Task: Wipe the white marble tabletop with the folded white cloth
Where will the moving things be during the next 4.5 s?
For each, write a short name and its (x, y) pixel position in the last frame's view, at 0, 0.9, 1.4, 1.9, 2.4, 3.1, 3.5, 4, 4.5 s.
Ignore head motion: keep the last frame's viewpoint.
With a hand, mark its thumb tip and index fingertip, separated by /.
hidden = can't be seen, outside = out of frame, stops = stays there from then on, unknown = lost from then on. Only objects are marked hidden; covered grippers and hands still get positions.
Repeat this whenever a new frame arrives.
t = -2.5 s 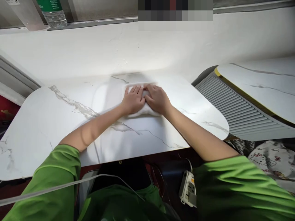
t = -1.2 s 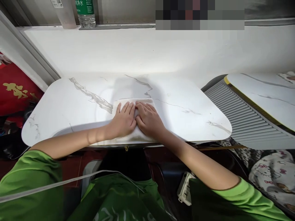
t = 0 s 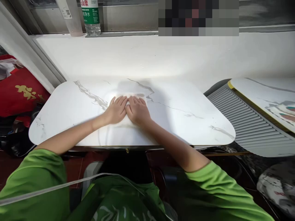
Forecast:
folded white cloth: (127, 110) (116, 88) (112, 98) (101, 130) (101, 94) (84, 111) (56, 129) (76, 93) (94, 96)
left hand: (126, 108)/(128, 100) (115, 86)/(119, 82) (111, 96)/(113, 89) (99, 128)/(103, 116) (99, 93)/(102, 87) (81, 110)/(85, 102) (49, 126)/(56, 115) (74, 90)/(79, 86) (91, 95)/(94, 89)
right hand: (128, 105)/(125, 101) (118, 83)/(115, 84) (115, 93)/(113, 91) (102, 127)/(101, 116) (101, 93)/(100, 89) (82, 111)/(85, 102) (50, 127)/(54, 116) (76, 90)/(77, 87) (94, 95)/(93, 89)

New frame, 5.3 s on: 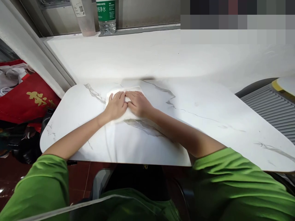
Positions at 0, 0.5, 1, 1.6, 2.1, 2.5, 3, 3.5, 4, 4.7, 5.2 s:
folded white cloth: (125, 105) (134, 92) (156, 138) (156, 92) (162, 104) (185, 137) (174, 94) (176, 95) (231, 138) (213, 101) (192, 87)
left hand: (124, 102)/(126, 94) (133, 91)/(136, 85) (159, 136)/(156, 120) (155, 89)/(156, 83) (163, 101)/(162, 91) (189, 137)/(187, 120) (177, 90)/(175, 83) (179, 92)/(177, 84) (238, 136)/(229, 118) (214, 98)/(213, 90) (198, 82)/(196, 77)
right hand: (129, 102)/(122, 97) (137, 90)/(133, 88) (162, 136)/(154, 122) (159, 89)/(153, 86) (167, 100)/(160, 93) (195, 137)/(184, 121) (179, 90)/(171, 86) (181, 92)/(174, 87) (244, 135)/(224, 122) (219, 97)/(208, 91) (200, 82)/(194, 78)

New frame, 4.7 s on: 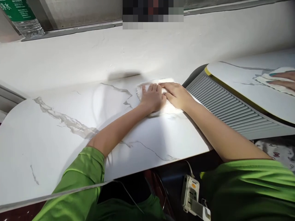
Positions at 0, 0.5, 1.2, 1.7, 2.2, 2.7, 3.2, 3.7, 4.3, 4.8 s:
folded white cloth: (161, 98) (145, 86) (139, 140) (126, 99) (124, 97) (108, 152) (91, 104) (91, 103) (98, 136) (97, 110)
left hand: (160, 95)/(160, 87) (147, 82)/(146, 76) (142, 139)/(140, 121) (125, 96)/(125, 87) (123, 93)/(123, 86) (106, 151)/(108, 132) (88, 102)/(90, 94) (89, 102)/(90, 95) (93, 134)/(95, 121) (93, 108)/(94, 101)
right hand: (164, 93)/(156, 89) (150, 81)/(145, 78) (145, 136)/(136, 123) (128, 95)/(124, 91) (126, 93)/(121, 89) (110, 149)/(103, 134) (92, 101)/(89, 99) (93, 101)/(90, 99) (104, 109)/(99, 105) (126, 32)/(125, 11)

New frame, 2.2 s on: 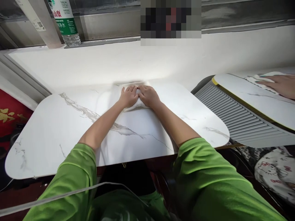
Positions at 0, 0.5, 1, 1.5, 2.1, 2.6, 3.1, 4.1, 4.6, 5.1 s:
folded white cloth: (137, 97) (124, 140) (108, 101) (108, 99) (114, 127) (113, 106) (113, 106) (172, 132) (174, 103) (159, 90)
left hand: (137, 93)/(137, 87) (123, 138)/(125, 124) (106, 98)/(108, 92) (106, 98)/(108, 93) (111, 124)/(113, 114) (111, 104)/(111, 97) (111, 104)/(111, 98) (179, 133)/(174, 118) (178, 100)/(176, 92) (162, 87)/(160, 82)
right hand: (139, 93)/(135, 90) (126, 137)/(120, 125) (110, 98)/(107, 96) (110, 97)/(107, 96) (122, 104)/(117, 100) (147, 43)/(147, 27) (145, 41)/(147, 31) (179, 127)/(169, 116) (178, 97)/(172, 90) (163, 85)/(159, 81)

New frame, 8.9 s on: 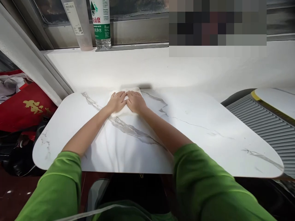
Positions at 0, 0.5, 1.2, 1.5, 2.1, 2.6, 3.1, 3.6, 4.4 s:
folded white cloth: (125, 101) (124, 112) (111, 126) (108, 101) (92, 124) (62, 142) (83, 104) (89, 111) (113, 126)
left hand: (125, 100)/(127, 94) (123, 109)/(125, 101) (109, 122)/(111, 115) (106, 97)/(109, 92) (89, 120)/(95, 111) (59, 137)/(66, 126) (81, 101)/(85, 95) (88, 108)/(91, 101) (109, 121)/(112, 114)
right hand: (128, 99)/(126, 94) (127, 108)/(126, 100) (113, 122)/(110, 114) (109, 98)/(109, 93) (90, 123)/(94, 112) (59, 142)/(65, 126) (82, 101)/(84, 96) (90, 109)/(91, 101) (113, 122)/(110, 117)

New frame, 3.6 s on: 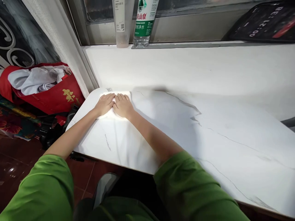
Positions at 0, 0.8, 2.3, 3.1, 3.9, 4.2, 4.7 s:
folded white cloth: (113, 105) (136, 123) (167, 131) (170, 112) (189, 124) (186, 104) (200, 131)
left hand: (113, 101)/(116, 95) (134, 118)/(137, 111) (166, 125)/(169, 116) (169, 108)/(172, 102) (190, 119)/(190, 109) (187, 98)/(190, 93) (204, 127)/(203, 115)
right hand: (115, 103)/(116, 96) (138, 120)/(134, 114) (170, 128)/(165, 118) (173, 110)/(169, 102) (196, 121)/(185, 112) (192, 100)/(184, 96) (207, 128)/(198, 117)

